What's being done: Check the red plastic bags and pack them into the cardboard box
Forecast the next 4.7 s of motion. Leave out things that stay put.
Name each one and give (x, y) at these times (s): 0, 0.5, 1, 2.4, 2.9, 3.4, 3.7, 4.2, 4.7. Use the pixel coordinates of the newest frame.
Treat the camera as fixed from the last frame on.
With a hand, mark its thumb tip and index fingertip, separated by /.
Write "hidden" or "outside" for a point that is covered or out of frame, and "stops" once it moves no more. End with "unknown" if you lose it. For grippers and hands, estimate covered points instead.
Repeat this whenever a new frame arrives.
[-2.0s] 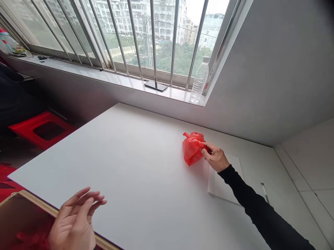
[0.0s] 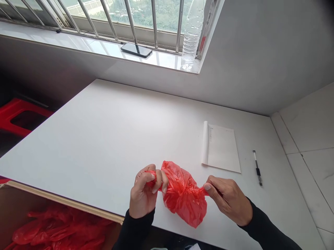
red plastic bag: (183, 194) (178, 193) (181, 196) (181, 198) (183, 210) outside outside outside outside
left hand: (155, 173)/(146, 186) (147, 175)/(148, 164) (169, 193)/(161, 175) (171, 198)/(164, 179) (168, 213)/(164, 201) outside outside outside outside
right hand: (206, 185)/(216, 196) (204, 181)/(201, 180) (188, 189)/(185, 170) (187, 194)/(180, 176) (188, 194)/(186, 182) unknown

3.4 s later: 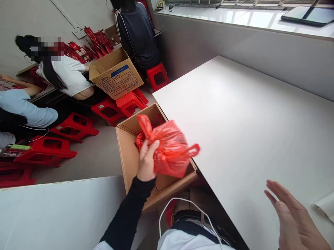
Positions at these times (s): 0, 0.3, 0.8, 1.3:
red plastic bag: (170, 149) (150, 172) (156, 180) (156, 181)
left hand: (161, 142)/(160, 135) (148, 156)/(148, 156) (160, 163)/(157, 160) (149, 157)/(147, 155)

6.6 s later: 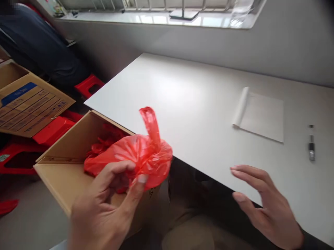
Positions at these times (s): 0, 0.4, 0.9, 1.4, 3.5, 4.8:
red plastic bag with small packets: hidden (261, 168) (278, 173) (280, 177) (299, 191) (286, 181)
right hand: (239, 193)/(238, 172) (290, 169)/(286, 164) (298, 172)/(292, 170) (310, 176)/(305, 166) (281, 178)/(275, 159) (259, 161)/(260, 155)

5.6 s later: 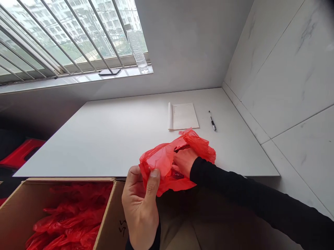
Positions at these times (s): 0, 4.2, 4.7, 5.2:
red plastic bag with small packets: (176, 162) (187, 157) (188, 159) (186, 161)
left hand: (155, 172)/(152, 166) (163, 177)/(156, 159) (166, 181)/(159, 165) (163, 180)/(153, 168)
right hand: (172, 164)/(176, 159) (194, 146)/(198, 145) (191, 153)/(192, 146) unknown

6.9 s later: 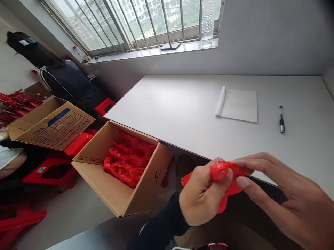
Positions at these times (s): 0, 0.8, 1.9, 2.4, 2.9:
red plastic bag with small packets: (222, 182) (209, 179) (206, 180) (207, 185) (208, 177)
left hand: (233, 171)/(242, 194) (214, 178)/(217, 158) (196, 169)/(203, 164) (201, 175)/(203, 168) (196, 169)/(201, 166)
right hand: (243, 182)/(230, 164) (212, 168)/(208, 169) (203, 172)/(200, 167) (208, 173)/(204, 171) (212, 162)/(202, 161)

